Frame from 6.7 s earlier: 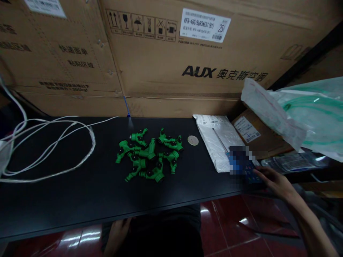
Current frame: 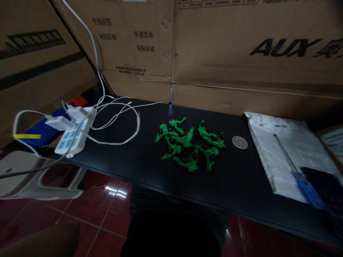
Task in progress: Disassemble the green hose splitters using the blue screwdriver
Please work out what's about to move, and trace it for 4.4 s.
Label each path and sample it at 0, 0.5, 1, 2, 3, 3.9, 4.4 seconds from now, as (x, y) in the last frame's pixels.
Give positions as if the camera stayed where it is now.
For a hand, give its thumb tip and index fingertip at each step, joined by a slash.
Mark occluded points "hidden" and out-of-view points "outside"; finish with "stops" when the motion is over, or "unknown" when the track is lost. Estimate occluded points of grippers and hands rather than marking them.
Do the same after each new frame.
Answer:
green hose splitter: (163, 131) (163, 131) (163, 131) (159, 125) (155, 120) stops
green hose splitter: (177, 125) (177, 125) (177, 125) (176, 118) (167, 114) stops
green hose splitter: (185, 140) (185, 140) (185, 140) (178, 128) (160, 127) stops
green hose splitter: (211, 136) (211, 136) (211, 136) (198, 127) (190, 126) (190, 126) (181, 126)
green hose splitter: (189, 163) (189, 163) (189, 163) (183, 147) (166, 141) stops

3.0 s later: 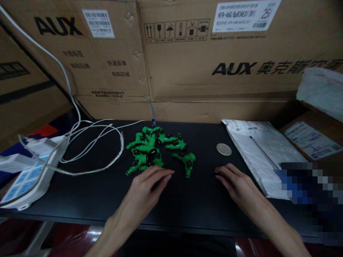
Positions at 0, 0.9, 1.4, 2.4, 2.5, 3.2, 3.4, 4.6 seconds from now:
green hose splitter: (139, 140) (139, 140) (139, 140) (139, 140) (139, 140) (133, 142) (131, 142) (199, 183)
green hose splitter: (175, 142) (175, 142) (166, 143) (163, 143) stops
green hose splitter: (186, 161) (186, 161) (186, 161) (164, 167) (163, 167) (163, 172) stops
left hand: (169, 176)/(176, 171) (142, 188)/(147, 178) (141, 192)/(145, 184) (159, 182)/(167, 172) (157, 182)/(166, 172) (162, 177)/(167, 166) (170, 175)/(175, 164) (192, 176)/(196, 175)
right hand: (220, 174)/(214, 173) (184, 141)/(187, 133) (174, 144)/(172, 136) (148, 129)/(148, 126) (148, 130)/(148, 127) (128, 141)/(126, 136) (121, 141)/(120, 137) (226, 152)/(227, 148)

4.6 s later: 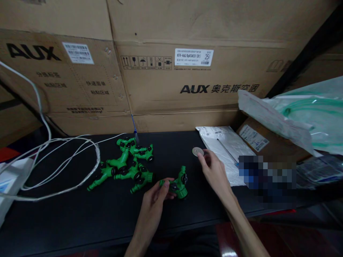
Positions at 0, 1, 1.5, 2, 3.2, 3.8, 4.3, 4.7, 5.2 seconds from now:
blue screwdriver: (237, 163) (237, 163) (237, 163) (237, 163) (236, 164) (238, 159) (234, 163) (231, 167) (227, 172)
round metal disc: (198, 152) (217, 153) stops
green hose splitter: (178, 186) (181, 194) (181, 186) (171, 180) (170, 160) (171, 188) (162, 187) (162, 186) (168, 185)
left hand: (169, 179)/(174, 179) (171, 182)/(178, 184) (168, 176)/(176, 174) (191, 198)/(215, 187) (166, 150)/(176, 151) (167, 180)/(170, 177) (155, 177)/(166, 177) (156, 186)/(162, 179) (164, 192)/(166, 180)
right hand: (197, 154)/(199, 151) (217, 149)/(218, 147) (188, 194)/(185, 185) (176, 188)/(171, 181) (233, 165)/(237, 166) (240, 166)/(245, 166) unknown

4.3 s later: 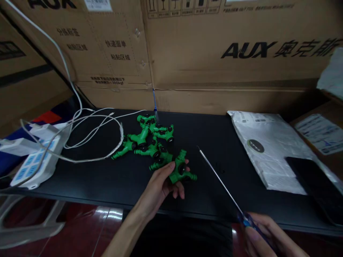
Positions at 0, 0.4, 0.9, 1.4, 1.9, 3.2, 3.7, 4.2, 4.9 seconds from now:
blue screwdriver: (282, 163) (275, 166) (268, 171) (267, 172) (266, 169) stops
green hose splitter: (181, 170) (181, 169) (188, 170) (194, 174) (209, 188) (211, 188) (212, 188) (203, 187) (192, 174)
left hand: (176, 160)/(188, 162) (177, 169)/(184, 163) (186, 178)/(188, 164) (188, 175)/(187, 169) (194, 187)/(199, 174) (193, 189)/(200, 174) (191, 188)/(200, 176) (183, 165)/(180, 194) (180, 165)/(181, 175)

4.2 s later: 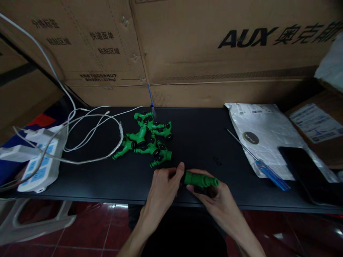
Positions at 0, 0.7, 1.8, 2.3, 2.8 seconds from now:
green hose splitter: (200, 181) (190, 170) (207, 178) (203, 177) (207, 175)
left hand: (181, 162)/(180, 188) (179, 163)/(180, 171) (194, 188)/(200, 183) (189, 180)/(197, 183) (190, 179)/(191, 179)
right hand: (187, 186)/(186, 175) (181, 176)/(181, 167) (201, 181)/(201, 174) (193, 182)/(196, 180) (202, 181)/(202, 176)

